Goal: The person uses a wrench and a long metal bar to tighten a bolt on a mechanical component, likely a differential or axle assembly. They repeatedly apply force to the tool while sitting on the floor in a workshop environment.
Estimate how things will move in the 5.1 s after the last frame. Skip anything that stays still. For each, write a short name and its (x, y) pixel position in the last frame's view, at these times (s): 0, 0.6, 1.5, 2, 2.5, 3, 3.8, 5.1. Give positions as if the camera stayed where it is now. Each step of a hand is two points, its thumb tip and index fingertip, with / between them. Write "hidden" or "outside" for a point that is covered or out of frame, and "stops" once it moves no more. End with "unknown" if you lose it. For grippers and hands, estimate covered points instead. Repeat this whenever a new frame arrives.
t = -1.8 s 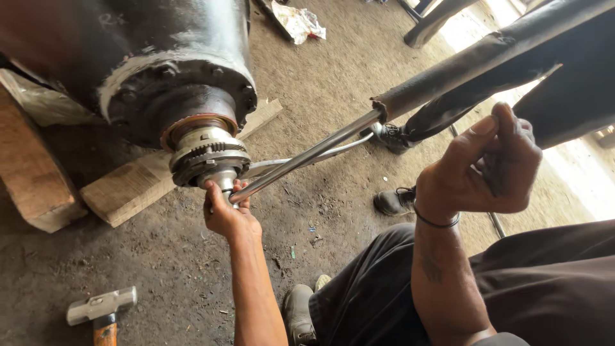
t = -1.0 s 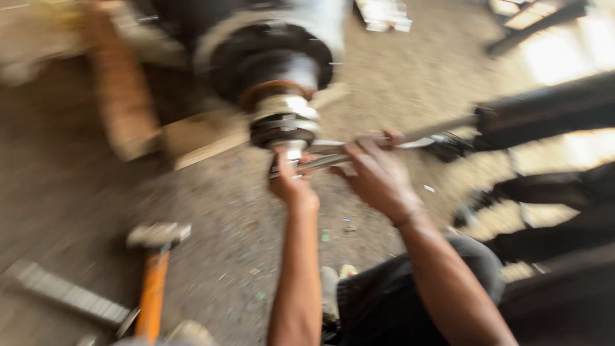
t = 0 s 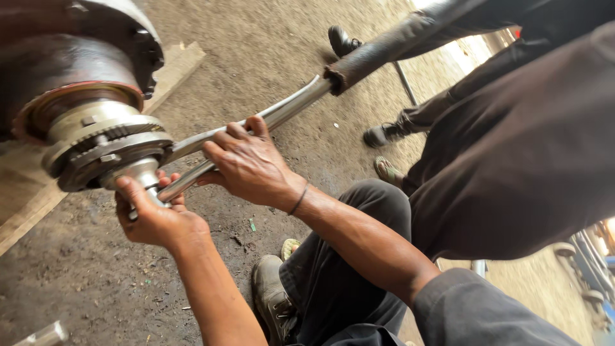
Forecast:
long steel socket wrench: (240, 136) (220, 164) (225, 164) (259, 144) (240, 118) (267, 111) (275, 109) (260, 125)
left hand: (120, 175)/(126, 177) (130, 170)/(111, 181) (141, 162)/(126, 165) (152, 185)/(162, 169) (131, 169)/(157, 151) (126, 175)/(153, 158) (111, 185)/(131, 164) (109, 187)/(132, 165)
right hand: (200, 187)/(214, 155) (203, 192)/(219, 173) (229, 174)/(239, 160) (260, 154)/(270, 137) (238, 125)/(252, 104) (209, 177)/(219, 140) (201, 193)/(200, 152) (201, 196)/(198, 152)

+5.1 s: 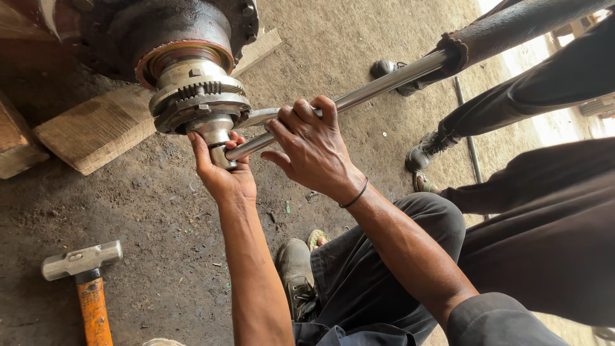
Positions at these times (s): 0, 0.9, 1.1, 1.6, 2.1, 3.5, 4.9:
long steel socket wrench: (327, 111) (303, 133) (300, 132) (280, 143) (281, 144) (292, 143) (361, 89)
left hand: (187, 137)/(205, 124) (197, 127)/(197, 127) (199, 128)/(198, 128) (206, 127)/(189, 128) (215, 124)/(194, 124) (214, 123)/(204, 120) (193, 136)/(210, 122)
right hand: (263, 162)/(271, 121) (269, 177)/(271, 138) (269, 177)/(270, 138) (268, 176)/(269, 146) (273, 160)/(280, 142) (286, 148)/(300, 142) (310, 103)/(317, 105)

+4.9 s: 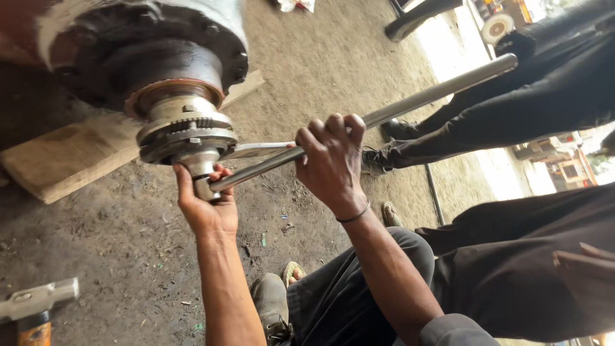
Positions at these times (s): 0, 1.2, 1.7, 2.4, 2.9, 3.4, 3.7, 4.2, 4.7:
long steel socket wrench: (341, 133) (308, 146) (307, 148) (297, 158) (297, 158) (288, 165) (265, 177) (267, 174) (314, 152)
left hand: (174, 168)/(192, 155) (173, 167)/(196, 154) (174, 167)/(201, 155) (188, 161)/(188, 157) (187, 161)/(187, 157) (193, 159)/(182, 157) (203, 157)/(179, 156) (202, 152)/(178, 151) (200, 177)/(200, 169)
right hand: (295, 143)/(302, 145) (298, 147)/(302, 143) (295, 143)/(303, 147) (288, 169)/(304, 155) (286, 172)/(305, 158) (286, 184)/(305, 167) (272, 188)/(281, 179) (271, 179)/(282, 169) (313, 144)/(319, 149)

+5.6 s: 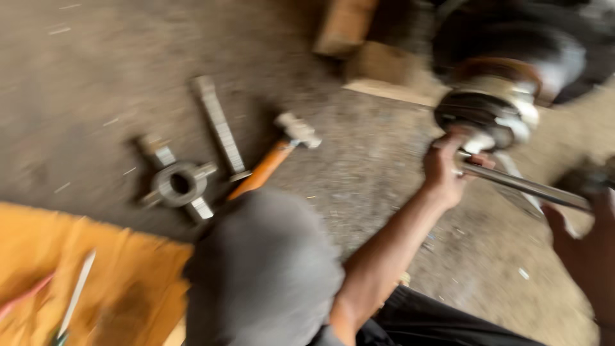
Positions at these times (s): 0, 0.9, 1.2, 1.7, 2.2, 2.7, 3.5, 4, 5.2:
long steel socket wrench: (529, 187) (466, 150) (472, 156) (522, 196) (548, 205) (514, 161) (492, 110) (445, 157) (449, 153)
left hand: (460, 131)/(473, 132) (435, 117)/(443, 123) (432, 116)/(443, 127) (441, 136)/(462, 153) (440, 122)/(449, 125) (450, 62)/(477, 86) (458, 83)/(477, 97) (415, 116)/(428, 131) (430, 109)/(428, 117)
right hand: (567, 221)/(564, 217) (485, 169)/(480, 163) (488, 171)/(492, 161) (553, 206)/(568, 208) (539, 307)/(581, 299) (430, 129)/(410, 185) (567, 173)/(536, 166) (456, 142)/(440, 147) (454, 136)/(441, 140)

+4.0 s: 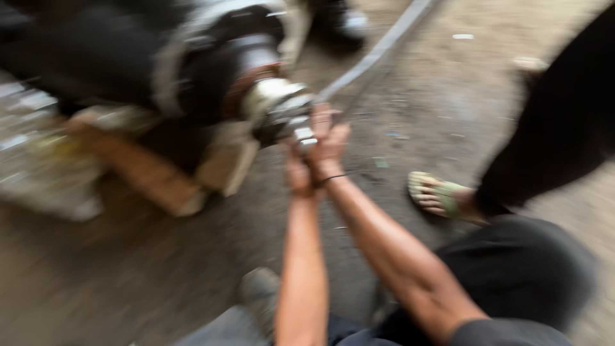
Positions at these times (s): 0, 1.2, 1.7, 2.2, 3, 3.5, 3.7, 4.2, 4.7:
long steel socket wrench: (332, 120) (332, 98) (318, 88) (339, 91) (371, 82) (375, 40) (371, 43) (367, 35) (357, 33)
left hand: (290, 141)/(306, 127) (289, 114)/(296, 111) (289, 105)/(297, 106) (285, 112)/(290, 116) (293, 136)/(309, 139) (299, 114)/(303, 123) (301, 115)/(302, 124) (293, 119)/(297, 119) (291, 113)/(299, 118)
right hand: (321, 110)/(322, 119) (319, 91)/(321, 96) (299, 111)/(320, 96) (321, 88)/(313, 91) (387, 80)/(358, 98) (365, 68)/(338, 83) (364, 69)/(339, 86) (298, 108)/(302, 113) (292, 117)/(295, 119)

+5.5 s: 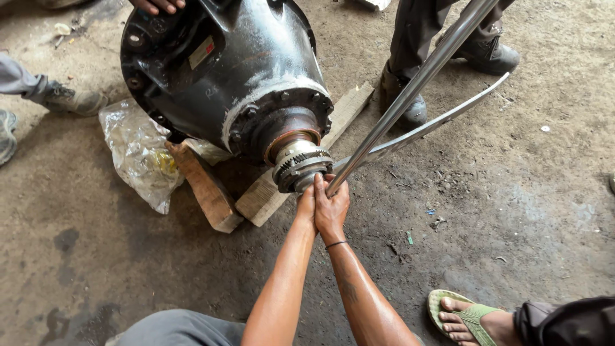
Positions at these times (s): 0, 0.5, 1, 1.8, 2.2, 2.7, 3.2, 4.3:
long steel socket wrench: (399, 108) (365, 157) (371, 151) (375, 149) (378, 148) (381, 150) (382, 149) (396, 152)
right hand: (317, 177)/(327, 177) (318, 177)/(326, 177) (318, 177)/(326, 177) (320, 176)/(327, 177) (321, 176)/(326, 178) (322, 177)/(326, 178) (322, 177)/(328, 177) (333, 174)/(336, 187)

